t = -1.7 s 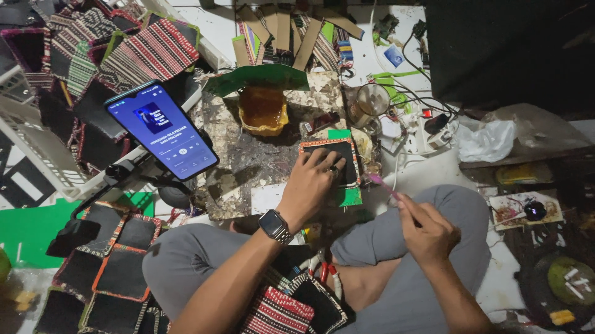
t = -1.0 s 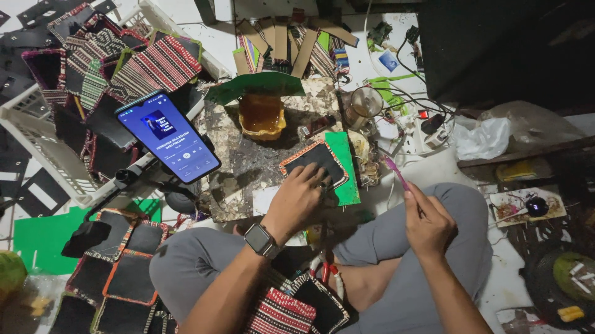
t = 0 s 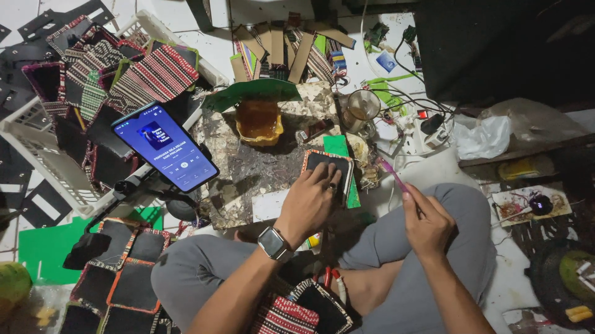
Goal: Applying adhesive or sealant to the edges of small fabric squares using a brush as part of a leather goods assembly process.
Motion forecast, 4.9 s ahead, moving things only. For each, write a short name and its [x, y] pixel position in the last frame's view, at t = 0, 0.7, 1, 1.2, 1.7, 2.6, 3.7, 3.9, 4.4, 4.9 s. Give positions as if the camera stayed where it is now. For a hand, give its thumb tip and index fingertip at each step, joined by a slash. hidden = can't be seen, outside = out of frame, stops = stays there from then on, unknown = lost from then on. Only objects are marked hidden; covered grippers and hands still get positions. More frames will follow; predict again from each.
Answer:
pink-purple toothbrush: [398, 181] [399, 178] [385, 162] [326, 139] [271, 122] [383, 115] [394, 185] [386, 192] [378, 172] [371, 152]
left hand: [328, 192]/[338, 173] [340, 183]/[339, 162] [344, 181]/[340, 160] [340, 178]/[340, 166] [336, 178]/[334, 178] [331, 175]/[338, 157] [339, 179]/[338, 159] stops
right hand: [408, 195]/[408, 184] [410, 194]/[409, 183] [395, 174]/[393, 163] [343, 151]/[337, 143] [279, 123]/[278, 123] [410, 127]/[403, 117] [412, 193]/[405, 184] [400, 198]/[392, 190] [392, 179]/[385, 171] [383, 159]/[377, 152]

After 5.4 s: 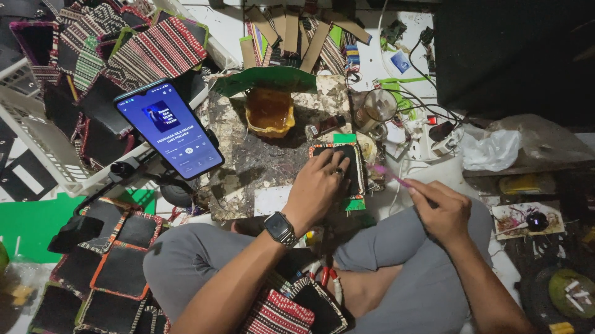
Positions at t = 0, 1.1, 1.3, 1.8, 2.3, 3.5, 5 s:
pink-purple toothbrush: [399, 180] [390, 191] [392, 177] [393, 196] [389, 206] [372, 150] [417, 187]
left hand: [345, 180]/[346, 160] [346, 180]/[347, 159] [345, 182]/[346, 161] [347, 181]/[346, 161] [346, 180]/[346, 160] [346, 181]/[346, 163] [325, 195]/[336, 175]
right hand: [412, 187]/[406, 177] [407, 195]/[397, 188] [407, 185]/[398, 175] [409, 204]/[401, 194] [408, 216]/[400, 205] [387, 161]/[381, 152] [432, 204]/[427, 192]

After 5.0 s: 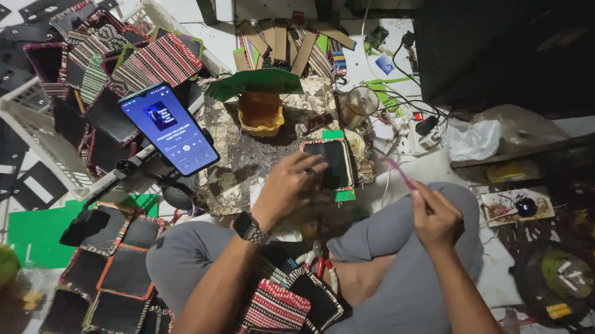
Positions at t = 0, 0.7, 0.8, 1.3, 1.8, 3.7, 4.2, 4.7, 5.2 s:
pink-purple toothbrush: [403, 175] [409, 179] [408, 180] [410, 184] [414, 180] hidden hidden hidden [412, 182]
black fabric square with orange patterned trim: [327, 164] [326, 166] [326, 166] [327, 165] [333, 164] [81, 270] [74, 273] stops
left hand: [316, 186]/[326, 167] [297, 169]/[293, 150] [299, 170]/[295, 150] [308, 162]/[305, 144] [324, 174]/[309, 144] [85, 275]/[58, 283] [81, 280]/[51, 286] [28, 323]/[3, 323] outside/[210, 329]

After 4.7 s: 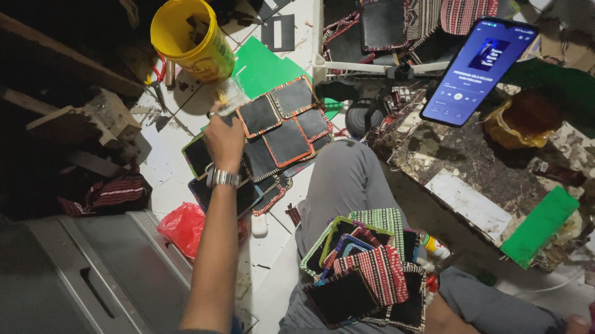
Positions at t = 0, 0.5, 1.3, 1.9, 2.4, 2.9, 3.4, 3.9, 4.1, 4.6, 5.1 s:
black fabric square with dark maroon trim: [341, 299] [335, 298] [343, 312] [468, 205] [449, 198] [449, 199] [445, 198] [447, 198] [444, 195] [450, 196] [459, 201]
left hand: [236, 123]/[224, 109] [373, 265]/[369, 253] [407, 318]/[412, 306] [519, 200]/[531, 193] [494, 217]/[493, 215] [499, 224]/[486, 224] [487, 222]/[474, 222] [499, 222]/[490, 220] [492, 216]/[480, 218] [498, 222]/[511, 218] [495, 183]/[486, 188]
right hand: [568, 298]/[574, 297] [582, 332]/[593, 320] outside outside outside outside outside outside outside outside outside

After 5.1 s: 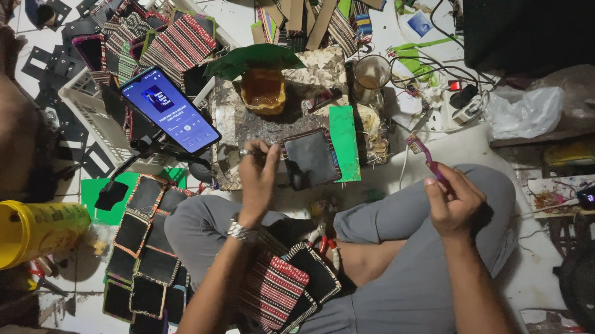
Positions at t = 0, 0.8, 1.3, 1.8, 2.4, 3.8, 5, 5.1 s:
pink-purple toothbrush: [430, 161] [426, 159] [422, 160] [416, 159] [380, 140] [319, 97] [388, 160] [388, 155]
black fabric square with dark maroon trim: [311, 159] [313, 154] [332, 142] stops
left hand: [274, 149]/[274, 156] [321, 175]/[322, 146] [329, 160]/[338, 137] [335, 157]/[340, 133] [336, 157]/[339, 133] [335, 152]/[339, 130] stops
right hand: [431, 179]/[433, 168] [428, 177]/[430, 165] [421, 173]/[425, 162] [418, 172]/[420, 161] [391, 150]/[385, 139] [340, 112]/[328, 99] [409, 167]/[400, 158] [408, 162]/[399, 153]

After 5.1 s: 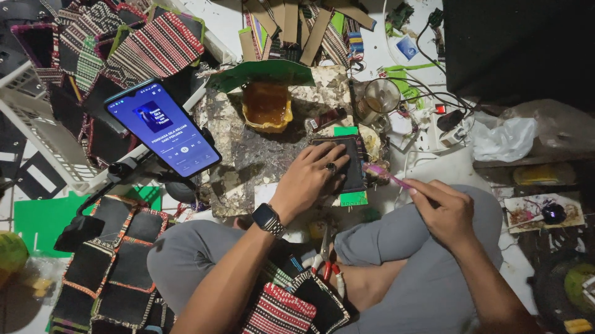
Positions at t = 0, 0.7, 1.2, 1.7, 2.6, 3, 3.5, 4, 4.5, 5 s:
pink-purple toothbrush: [394, 180] [384, 152] [386, 151] [385, 147] [389, 150] [398, 168] [396, 188] [400, 189] [389, 198] [390, 182]
right hand: [414, 189]/[406, 179] [399, 164]/[392, 154] [402, 164]/[395, 154] [402, 160]/[396, 150] [408, 160]/[401, 150] [416, 171]/[407, 162] [418, 190]/[408, 182] [419, 196]/[409, 188] [412, 208]/[402, 199] [409, 194]/[401, 184]

